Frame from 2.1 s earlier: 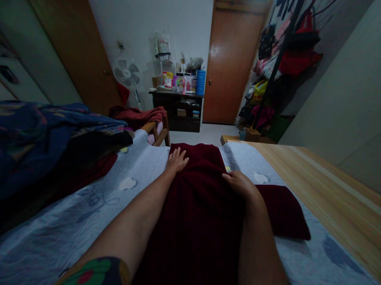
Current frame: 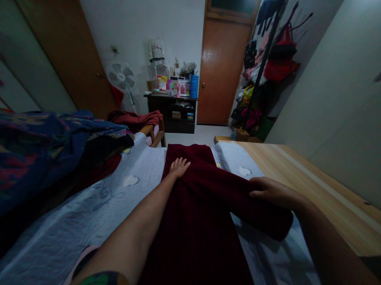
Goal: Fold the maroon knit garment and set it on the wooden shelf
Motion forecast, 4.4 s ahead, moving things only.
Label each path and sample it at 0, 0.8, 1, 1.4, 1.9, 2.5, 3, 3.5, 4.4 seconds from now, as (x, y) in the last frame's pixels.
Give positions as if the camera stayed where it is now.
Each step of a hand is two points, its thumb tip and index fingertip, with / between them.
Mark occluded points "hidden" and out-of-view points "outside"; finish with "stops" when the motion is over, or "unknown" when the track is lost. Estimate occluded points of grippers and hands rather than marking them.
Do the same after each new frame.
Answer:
maroon knit garment: (194, 204) (195, 204) (195, 205) (198, 207) (202, 223) (194, 225) (193, 217) (192, 211) (184, 208)
left hand: (189, 164)/(189, 161) (189, 165)/(187, 161) (191, 163)/(188, 160) (200, 164)/(196, 161) (192, 180)/(192, 171) (189, 177)/(196, 177) (184, 195)/(185, 185) (181, 191)/(184, 189) (170, 189)/(182, 186)
right hand: (250, 195)/(248, 192) (269, 204)/(269, 211) (271, 206)/(269, 203) (280, 212)/(277, 200) (271, 220)/(269, 204) outside/(172, 269) (213, 196)/(208, 194) unknown

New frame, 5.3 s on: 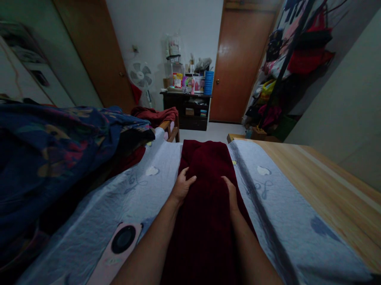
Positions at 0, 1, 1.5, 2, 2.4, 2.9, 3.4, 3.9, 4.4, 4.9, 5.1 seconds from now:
maroon knit garment: (205, 196) (206, 196) (207, 195) (203, 194) (204, 191) (205, 189) (204, 190) stops
left hand: (197, 176)/(193, 167) (193, 175)/(193, 165) (196, 182)/(199, 172) (196, 183)/(198, 181) (192, 182)/(194, 175) (191, 182)/(194, 173) (196, 160)/(197, 161) (199, 163)/(202, 160) (190, 159)/(195, 155) unknown
right hand: (220, 182)/(216, 179) (221, 180)/(219, 175) (223, 181)/(222, 177) (204, 159)/(199, 154) (197, 173)/(194, 166) (199, 173)/(196, 165) (202, 166)/(198, 164) (205, 170)/(200, 153) (205, 170)/(198, 160) (200, 166)/(193, 165) (194, 169)/(188, 171)

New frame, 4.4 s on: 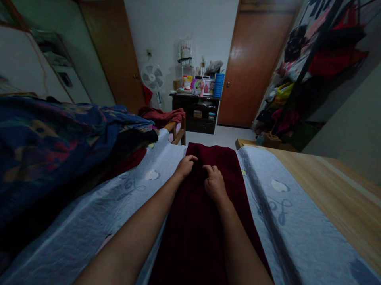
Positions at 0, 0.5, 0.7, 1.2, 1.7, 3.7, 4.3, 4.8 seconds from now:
maroon knit garment: (205, 202) (205, 201) (205, 200) (208, 201) (208, 201) (210, 211) (211, 206) (210, 200)
right hand: (210, 179)/(202, 167) (204, 175)/(196, 173) (197, 178)/(190, 179) (189, 199)/(186, 183) (201, 180)/(196, 173) (200, 180)/(201, 170) (203, 157)/(201, 156) (205, 151)/(201, 152)

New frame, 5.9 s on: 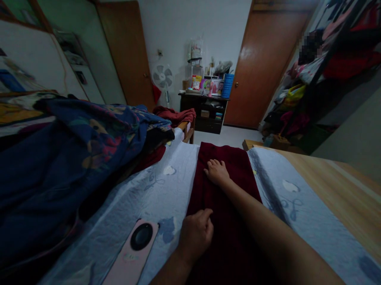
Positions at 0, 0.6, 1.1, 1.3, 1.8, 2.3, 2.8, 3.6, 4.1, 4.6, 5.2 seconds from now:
maroon knit garment: (225, 198) (224, 206) (226, 210) (226, 210) (228, 213) (228, 210) (229, 213) (229, 215) (230, 217) (229, 215) (232, 217)
left hand: (207, 220)/(215, 213) (206, 231)/(203, 212) outside/(215, 267) outside/(214, 268) outside/(213, 261) outside/(209, 277) outside outside outside outside outside
right hand: (205, 169)/(207, 164) (217, 213)/(211, 201) (221, 269)/(215, 243) outside/(222, 267) outside outside/(247, 273) outside outside outside outside outside

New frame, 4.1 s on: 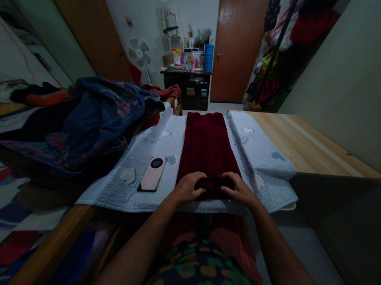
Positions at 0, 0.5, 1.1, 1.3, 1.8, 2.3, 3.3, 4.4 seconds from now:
left hand: (204, 191)/(209, 179) (202, 177)/(206, 177) (202, 183)/(206, 178) (201, 174)/(206, 179) (205, 185)/(206, 181) (206, 183)/(203, 182) (211, 163)/(211, 153) (212, 164)/(204, 152)
right hand: (223, 186)/(221, 177) (222, 182)/(221, 184) (223, 178)/(228, 183) (225, 176)/(225, 181) (223, 173)/(220, 173) (209, 171)/(207, 161) (214, 175)/(212, 168) (206, 147)/(206, 141)

